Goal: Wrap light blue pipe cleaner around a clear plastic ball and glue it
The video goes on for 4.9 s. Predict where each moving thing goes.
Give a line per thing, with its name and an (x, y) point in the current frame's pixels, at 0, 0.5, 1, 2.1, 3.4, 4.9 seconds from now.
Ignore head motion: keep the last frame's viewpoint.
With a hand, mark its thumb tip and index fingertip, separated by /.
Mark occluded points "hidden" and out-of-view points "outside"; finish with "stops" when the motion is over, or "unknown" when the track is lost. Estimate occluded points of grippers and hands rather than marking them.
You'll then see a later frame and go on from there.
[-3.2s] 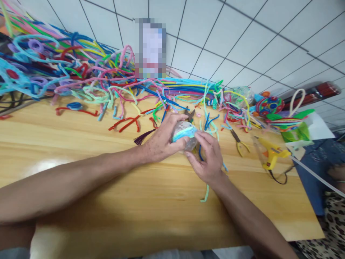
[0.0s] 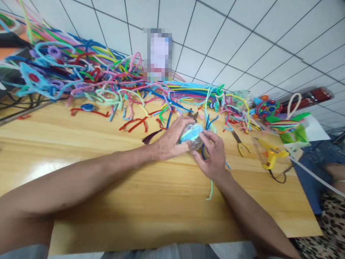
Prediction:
left hand: (192, 145)/(197, 125) (191, 143)/(199, 126) (190, 142)/(198, 126) (191, 144)/(198, 126) (190, 139)/(196, 127) (190, 138)/(195, 126)
right hand: (193, 149)/(199, 133) (194, 149)/(200, 133) (193, 148)/(200, 133) (192, 148)/(199, 132) (191, 152)/(197, 136) (275, 172)/(273, 176)

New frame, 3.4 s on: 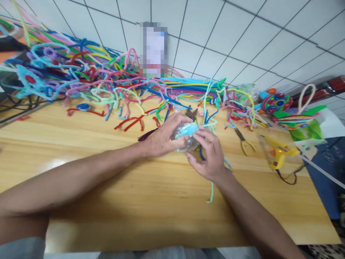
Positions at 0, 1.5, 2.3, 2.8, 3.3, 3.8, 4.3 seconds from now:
yellow hot glue gun: (282, 150) (282, 150) (249, 151) (219, 155) (217, 154) (214, 158) (216, 154)
right hand: (188, 150)/(193, 134) (283, 173)/(281, 177) (240, 153)/(239, 144) (219, 155)/(216, 142) (217, 155)/(213, 141) (216, 158)/(211, 146) (216, 155)/(212, 144)

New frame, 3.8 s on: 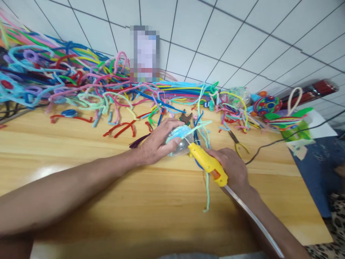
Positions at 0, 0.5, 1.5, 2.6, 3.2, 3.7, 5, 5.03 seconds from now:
yellow hot glue gun: (208, 163) (210, 159) (209, 163) (208, 164) (209, 164) (211, 163) (215, 160) (215, 160)

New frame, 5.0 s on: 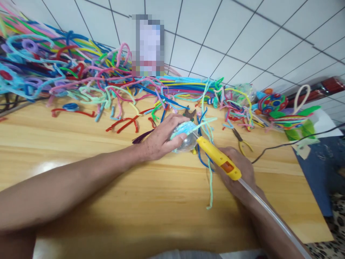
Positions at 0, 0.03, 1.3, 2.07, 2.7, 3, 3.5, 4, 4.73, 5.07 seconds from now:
yellow hot glue gun: (219, 158) (219, 158) (216, 156) (217, 158) (216, 158) (217, 160) (218, 158) (220, 158) (221, 158) (238, 155)
right hand: (214, 158)/(211, 154) (214, 158)/(211, 154) (214, 158)/(213, 154) (215, 157)/(215, 156) (215, 157)/(215, 157) (214, 158)/(214, 157) (215, 158)/(215, 157) (216, 157)/(216, 157) (215, 157)/(215, 157) (222, 153)/(221, 151)

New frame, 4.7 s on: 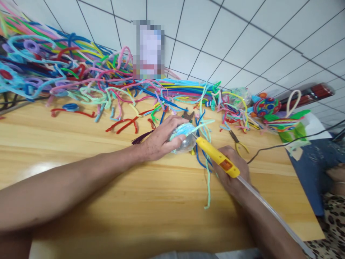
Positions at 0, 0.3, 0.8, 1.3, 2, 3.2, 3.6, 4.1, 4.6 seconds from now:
yellow hot glue gun: (218, 157) (233, 153) (280, 145) (270, 147) stops
right hand: (212, 158)/(212, 158) (219, 154)/(218, 152) (261, 146)/(261, 148) (256, 157)/(264, 161) (199, 142)/(191, 131) (200, 133)/(195, 134) (199, 134)/(193, 135) (197, 134)/(196, 138) (196, 133)/(196, 139)

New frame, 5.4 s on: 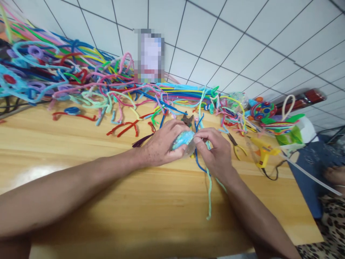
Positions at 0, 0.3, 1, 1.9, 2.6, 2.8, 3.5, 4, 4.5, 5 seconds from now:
right hand: (196, 138)/(193, 141) (195, 142)/(188, 139) (189, 147)/(188, 134) (182, 155)/(186, 129) stops

